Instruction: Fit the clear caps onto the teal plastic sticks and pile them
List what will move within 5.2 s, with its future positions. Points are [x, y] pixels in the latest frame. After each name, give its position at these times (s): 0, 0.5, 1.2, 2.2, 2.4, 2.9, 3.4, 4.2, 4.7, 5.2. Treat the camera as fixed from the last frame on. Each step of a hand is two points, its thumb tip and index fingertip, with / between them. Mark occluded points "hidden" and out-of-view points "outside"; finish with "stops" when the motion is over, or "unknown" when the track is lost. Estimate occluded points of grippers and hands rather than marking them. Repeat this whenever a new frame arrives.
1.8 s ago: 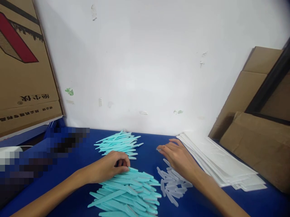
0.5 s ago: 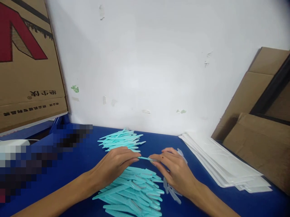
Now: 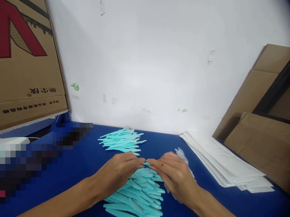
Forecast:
teal plastic stick: hidden hidden hidden [136, 160] [135, 154] [136, 151] [138, 152] [140, 154] hidden hidden
clear plastic cap: hidden hidden [178, 150] [158, 152] [157, 154] [155, 151] [156, 150] [155, 155] hidden hidden
left hand: [141, 166]/[148, 163] [125, 141]/[130, 140] [128, 147]/[128, 148] [135, 159]/[132, 163] [133, 152]/[131, 157] [132, 150]/[131, 154] [133, 152]/[133, 155] [136, 153]/[140, 152] [124, 140]/[124, 142] [133, 159]/[133, 160]
right hand: [154, 167]/[147, 162] [178, 142]/[177, 144] [175, 148]/[179, 151] [160, 153]/[158, 153] [159, 154]/[156, 154] [159, 148]/[157, 153] [159, 148]/[156, 152] [155, 155]/[153, 154] [182, 145]/[178, 142] [180, 147]/[181, 150]

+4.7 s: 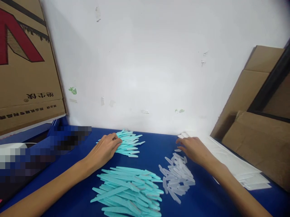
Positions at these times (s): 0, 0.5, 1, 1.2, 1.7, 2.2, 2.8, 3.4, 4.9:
teal plastic stick: hidden hidden [128, 174] [127, 173] [129, 163] [125, 157] [127, 155] [136, 160] hidden
clear plastic cap: hidden hidden [172, 145] [171, 145] [166, 142] [163, 146] [150, 157] [148, 160] hidden
left hand: [121, 143]/[122, 145] [131, 161]/[131, 162] [134, 184]/[133, 176] [134, 180]/[131, 175] [135, 163]/[131, 166] [132, 160]/[129, 163] [131, 156]/[132, 157] [136, 161]/[143, 156] [124, 150]/[127, 150]
right hand: [180, 146]/[176, 143] [178, 147]/[179, 151] [173, 144]/[173, 145] [171, 143]/[171, 145] [168, 143]/[163, 140] [165, 147]/[160, 145] [154, 159]/[151, 158] [150, 160]/[148, 160] [165, 156]/[167, 160]

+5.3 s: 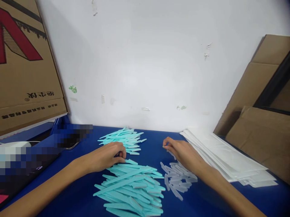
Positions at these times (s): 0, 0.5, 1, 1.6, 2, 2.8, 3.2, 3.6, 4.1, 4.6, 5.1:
teal plastic stick: [124, 161] [132, 151] [136, 153] [136, 153] [140, 158] [129, 143] hidden hidden hidden hidden hidden
clear plastic cap: [166, 146] [155, 147] [153, 151] [152, 152] [149, 158] hidden hidden hidden hidden hidden hidden
teal plastic stick: hidden hidden hidden hidden hidden hidden hidden hidden [133, 166] [130, 164] [135, 154]
clear plastic cap: hidden hidden hidden hidden hidden hidden hidden hidden [168, 153] [165, 151] [159, 153]
left hand: [127, 160]/[124, 160] [130, 151]/[132, 153] [133, 153]/[135, 155] [133, 153]/[136, 154] [137, 159]/[139, 159] [127, 146]/[132, 144] [122, 144]/[125, 143] [126, 149]/[128, 150] [134, 165]/[133, 168] [132, 162]/[129, 165] [130, 154]/[129, 157]
right hand: [166, 146]/[165, 147] [158, 148]/[158, 147] [154, 153]/[156, 153] [154, 152]/[156, 153] [149, 159]/[151, 160] [157, 150]/[153, 149] [172, 146]/[169, 144] [175, 154]/[174, 155] [173, 151]/[171, 154] [169, 150]/[168, 153] [161, 153]/[161, 155]

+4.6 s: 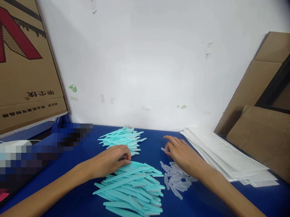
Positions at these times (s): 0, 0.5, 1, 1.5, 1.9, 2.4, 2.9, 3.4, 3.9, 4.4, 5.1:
teal plastic stick: [130, 163] [135, 153] [135, 153] [136, 151] [136, 155] [137, 155] hidden hidden hidden hidden hidden
clear plastic cap: [164, 150] [159, 152] [158, 151] [157, 148] [155, 155] [154, 155] hidden hidden hidden hidden hidden
teal plastic stick: hidden hidden hidden hidden hidden hidden [132, 166] [132, 166] [132, 167] [134, 156] [137, 159]
clear plastic cap: hidden hidden hidden hidden hidden hidden hidden [162, 160] [161, 163] [157, 155] [151, 160]
left hand: [132, 161]/[129, 164] [130, 153]/[129, 156] [129, 153]/[128, 157] [130, 152]/[129, 156] [133, 155]/[134, 158] [134, 154]/[136, 157] [121, 137]/[122, 137] [128, 148]/[127, 150] [134, 171]/[131, 170] [133, 157]/[132, 159] [136, 160]/[137, 160]
right hand: [169, 149]/[168, 152] [161, 152]/[161, 154] [159, 152]/[157, 151] [161, 149]/[159, 149] [157, 155]/[155, 155] [158, 155]/[155, 156] [161, 147]/[157, 146] [161, 159]/[162, 160] [160, 165]/[164, 166] [158, 156]/[159, 158] [153, 161]/[151, 160]

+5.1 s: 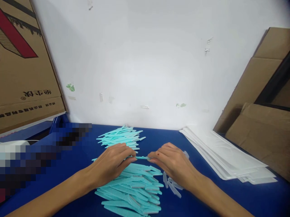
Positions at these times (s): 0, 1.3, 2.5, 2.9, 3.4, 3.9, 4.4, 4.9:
teal plastic stick: [115, 159] [115, 159] [116, 156] [113, 151] [109, 150] [109, 150] hidden hidden
teal plastic stick: hidden [137, 166] [137, 166] [137, 166] [137, 166] [138, 165] [137, 153] [137, 153]
clear plastic cap: hidden hidden [164, 161] [163, 161] [160, 161] [158, 161] [160, 155] [158, 154]
left hand: [134, 159]/[135, 159] [125, 144]/[124, 145] [122, 154]/[124, 155] [127, 157]/[129, 158] [133, 162]/[130, 166] [131, 162]/[129, 166] [128, 151]/[126, 155] [129, 152]/[128, 155]
right hand: [152, 159]/[149, 159] [161, 155]/[159, 155] [167, 160]/[166, 162] [165, 159]/[166, 162] [164, 159]/[165, 162] [169, 161]/[161, 165] [164, 154]/[163, 158] [159, 154]/[159, 156]

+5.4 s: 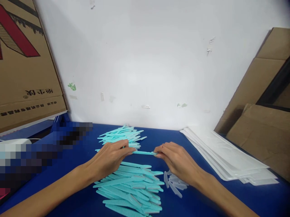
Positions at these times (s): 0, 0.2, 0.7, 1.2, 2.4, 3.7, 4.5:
clear plastic cap: hidden hidden hidden hidden [157, 149] [155, 148] [151, 151]
left hand: [128, 150]/[135, 151] [127, 150]/[134, 152] [117, 139]/[118, 142] [126, 151]/[129, 153] [133, 156]/[137, 150] [133, 151]/[139, 150] [130, 151]/[137, 148]
right hand: [159, 153]/[155, 154] [159, 155]/[155, 157] [169, 142]/[165, 141] [173, 155]/[172, 151] [161, 151]/[154, 150] [156, 149]/[157, 150] [150, 155]/[147, 151]

